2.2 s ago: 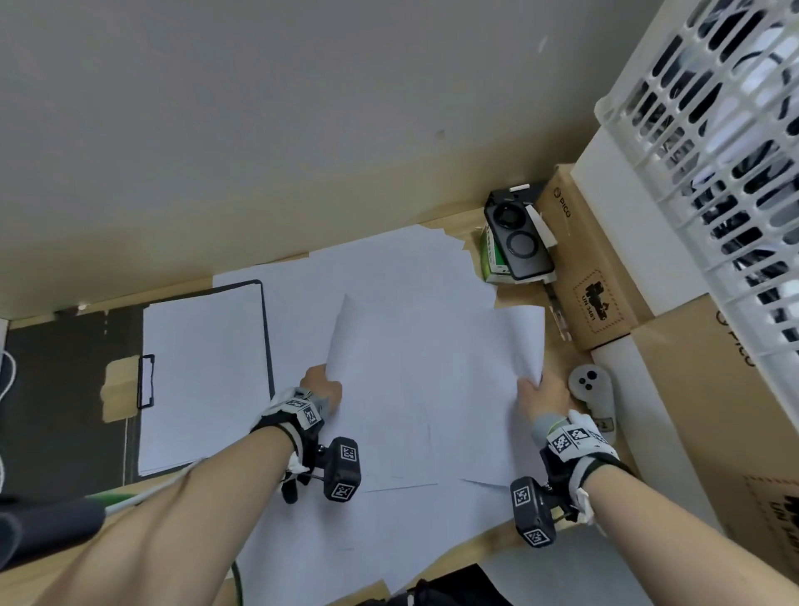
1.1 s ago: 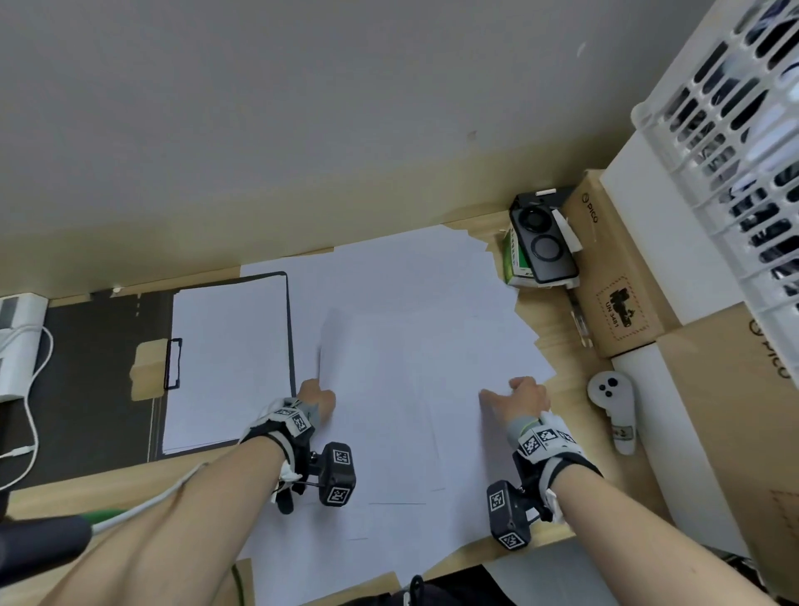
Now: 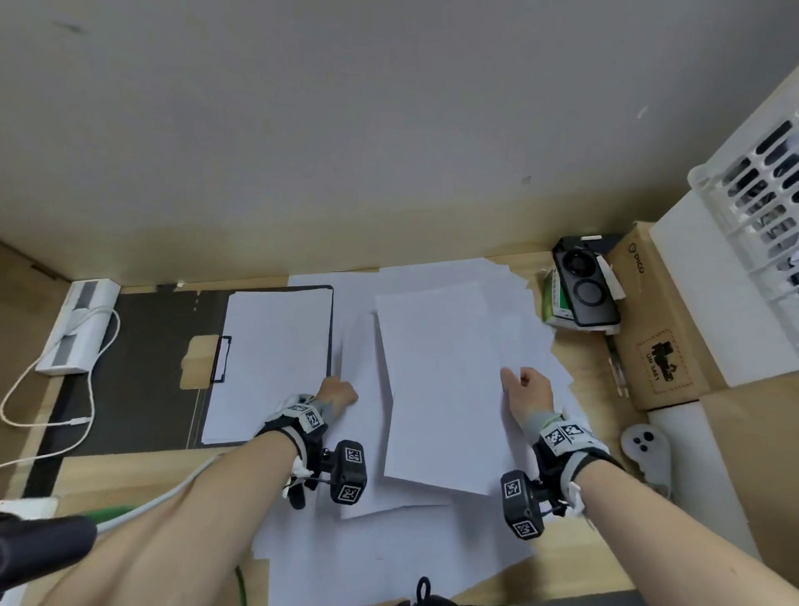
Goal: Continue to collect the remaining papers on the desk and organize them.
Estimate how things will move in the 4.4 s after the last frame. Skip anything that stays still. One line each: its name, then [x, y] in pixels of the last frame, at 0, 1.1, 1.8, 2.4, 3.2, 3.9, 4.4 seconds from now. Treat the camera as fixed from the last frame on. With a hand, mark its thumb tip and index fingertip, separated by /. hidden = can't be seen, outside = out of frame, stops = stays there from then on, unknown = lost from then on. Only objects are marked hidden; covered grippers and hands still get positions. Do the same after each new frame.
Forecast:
stack of white paper sheets: [431, 394] [403, 226] [411, 269] [411, 262] [401, 354] [387, 365] [401, 360]
left hand: [345, 391]/[348, 404] [368, 243]/[358, 230] [377, 277]/[374, 266] [381, 274]/[376, 264] [352, 360]/[355, 362] [328, 375]/[335, 378] [327, 374]/[334, 374]
right hand: [507, 374]/[523, 387] [435, 247]/[445, 246] [437, 265]/[448, 253] [434, 259]/[443, 253] [478, 353]/[487, 352] [469, 342]/[503, 345] [461, 355]/[474, 357]

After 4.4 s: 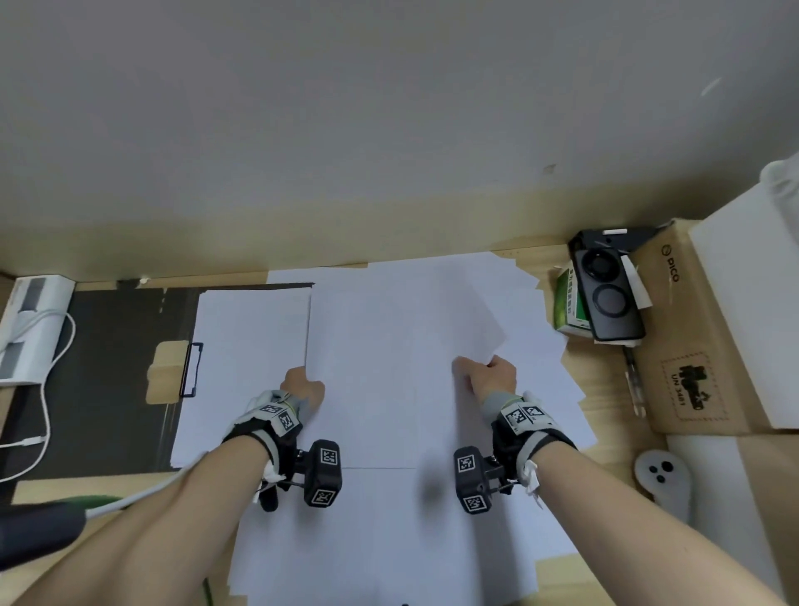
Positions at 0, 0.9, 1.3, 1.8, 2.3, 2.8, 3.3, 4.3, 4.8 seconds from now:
stack of white paper sheets: [393, 375] [418, 361] [417, 370] [438, 322] [408, 355] [397, 377] [390, 361] [380, 300] [327, 348]
left hand: [311, 388]/[317, 391] [303, 377]/[319, 382] [300, 384]/[313, 380] [304, 346]/[319, 351] [289, 351]/[299, 350] [316, 377]/[321, 378] [357, 359]/[346, 354] [355, 305]/[348, 289] [258, 316]/[268, 342]
right hand: [461, 370]/[476, 374] [583, 358]/[574, 349] [562, 349]/[554, 365] [622, 276]/[608, 269] [540, 321]/[527, 332] [469, 349]/[486, 356] [429, 354]/[434, 355] [416, 295]/[424, 279] [364, 335]/[372, 333]

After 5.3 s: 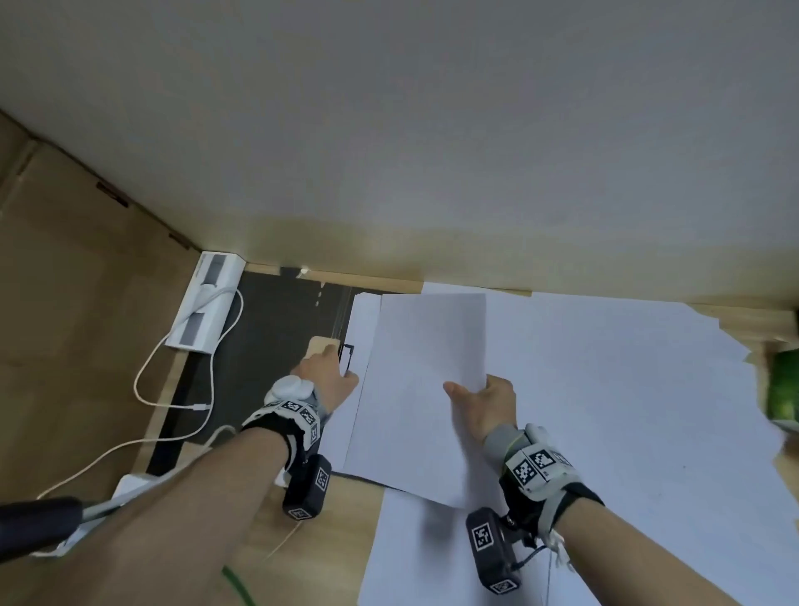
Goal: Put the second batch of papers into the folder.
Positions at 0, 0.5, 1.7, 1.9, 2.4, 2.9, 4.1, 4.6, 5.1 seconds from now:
stack of white paper sheets: [418, 394] [370, 374] [679, 503] stops
stack of white paper sheets: hidden hidden [589, 389] [589, 389] [623, 397] [617, 378] [452, 382] [549, 406] [589, 440]
left hand: [350, 370]/[333, 366] [345, 367]/[336, 366] [531, 402]/[543, 353] [534, 388]/[546, 345] [588, 384]/[571, 327] [574, 350]/[574, 348] [400, 371]/[395, 371] [462, 376]/[458, 380] [535, 420]/[543, 418]
right hand: [450, 384]/[458, 389] [418, 379]/[427, 389] [574, 397]/[592, 410] [584, 400]/[614, 415] [729, 455]/[721, 451] [689, 387]/[679, 384] [560, 444]/[573, 451] [631, 453]/[664, 459] [634, 432]/[645, 446]

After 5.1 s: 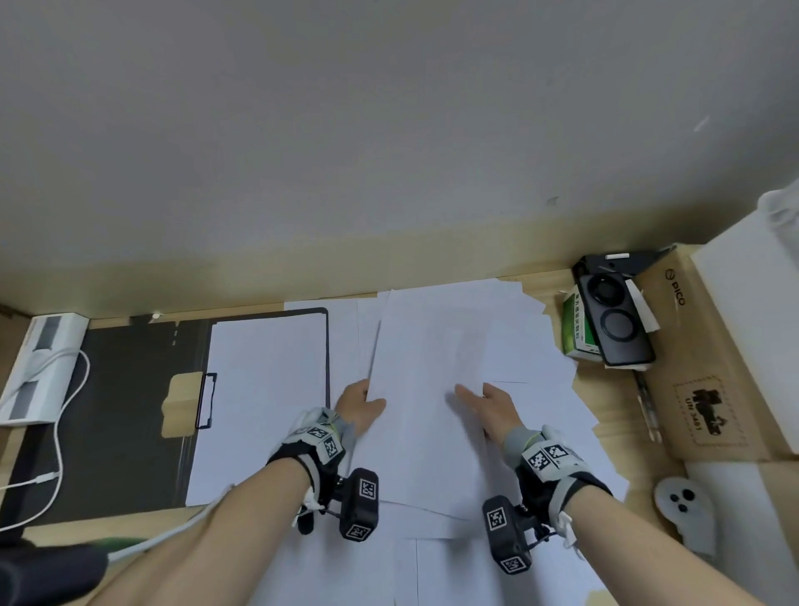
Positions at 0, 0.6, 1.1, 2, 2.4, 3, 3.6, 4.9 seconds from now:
stack of white paper sheets: [427, 406] [439, 305] [437, 345] [445, 285] [441, 303] [467, 371] [460, 428] [414, 412]
left hand: [381, 401]/[386, 397] [394, 319]/[379, 293] [398, 330]/[389, 308] [393, 288]/[389, 274] [394, 312]/[395, 298] [417, 386]/[414, 383] [417, 424]/[414, 418] [339, 396]/[358, 394]
right hand: [459, 390]/[470, 398] [493, 314]/[497, 313] [477, 329]/[477, 319] [463, 293]/[472, 283] [466, 308]/[473, 303] [493, 369]/[504, 364] [502, 437]/[508, 426] [491, 386]/[485, 374]

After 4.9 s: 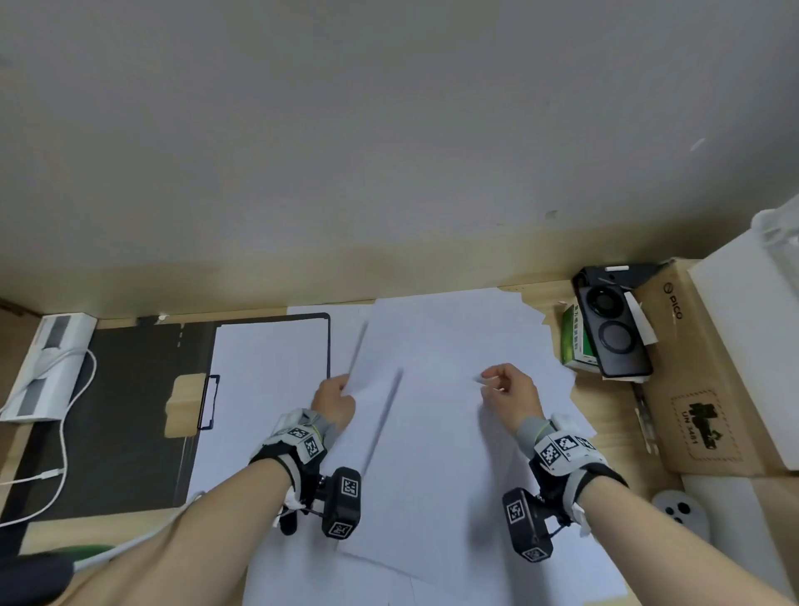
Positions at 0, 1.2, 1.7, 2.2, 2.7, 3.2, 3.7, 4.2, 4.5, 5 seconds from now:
stack of white paper sheets: [412, 419] [398, 392] [392, 396] [408, 441] [427, 442] [456, 445] [421, 416] [435, 450] [445, 444] [424, 445]
left hand: [338, 401]/[357, 399] [337, 384]/[317, 386] [306, 412]/[308, 404] [352, 443]/[352, 442] [354, 424]/[352, 408] [368, 412]/[372, 412] [305, 406]/[308, 396] [362, 423]/[369, 427] [415, 437]/[400, 430] [350, 429]/[334, 431]
right hand: [488, 395]/[483, 383] [489, 376]/[505, 372] [543, 378]/[539, 382] [448, 483]/[466, 493] [545, 497]/[558, 476] [569, 479]/[581, 481] [537, 412]/[556, 424] [500, 427]/[509, 433] [500, 402]/[504, 437] [548, 403]/[545, 419]

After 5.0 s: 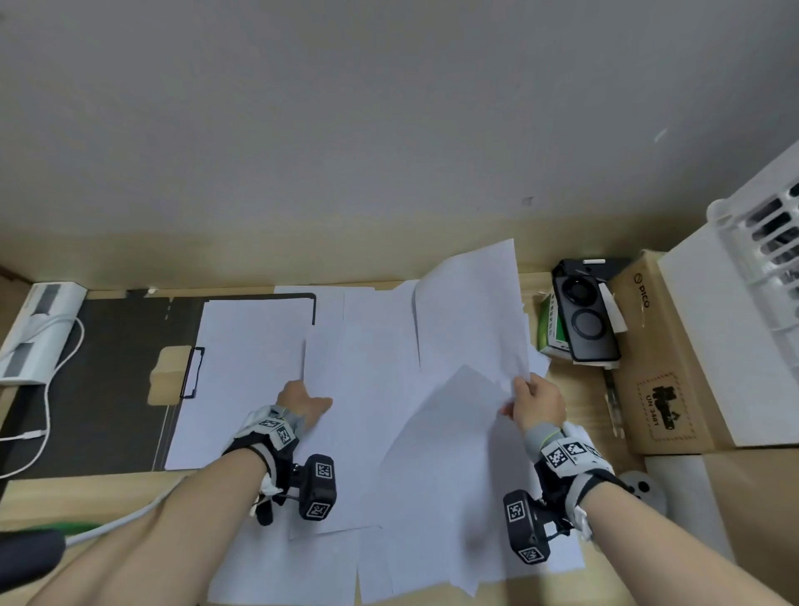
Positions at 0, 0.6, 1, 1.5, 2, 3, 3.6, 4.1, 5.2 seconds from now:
stack of white paper sheets: [399, 419] [381, 404] [393, 409] [393, 409] [395, 392] [401, 395] [387, 336] [386, 315] [266, 375]
left hand: [329, 401]/[314, 404] [310, 398]/[317, 395] [343, 389]/[341, 395] [336, 399]/[335, 396] [307, 375]/[321, 357] [349, 388]/[361, 380] [347, 334]/[341, 321] [352, 315]/[346, 305] [195, 367]/[178, 369]
right hand: [520, 382]/[516, 398] [523, 351]/[523, 376] [444, 445]/[463, 453] [477, 441]/[500, 415] [480, 416]/[477, 418] [456, 387]/[492, 370] [417, 351]/[424, 334] [405, 332]/[412, 317] [289, 363]/[296, 358]

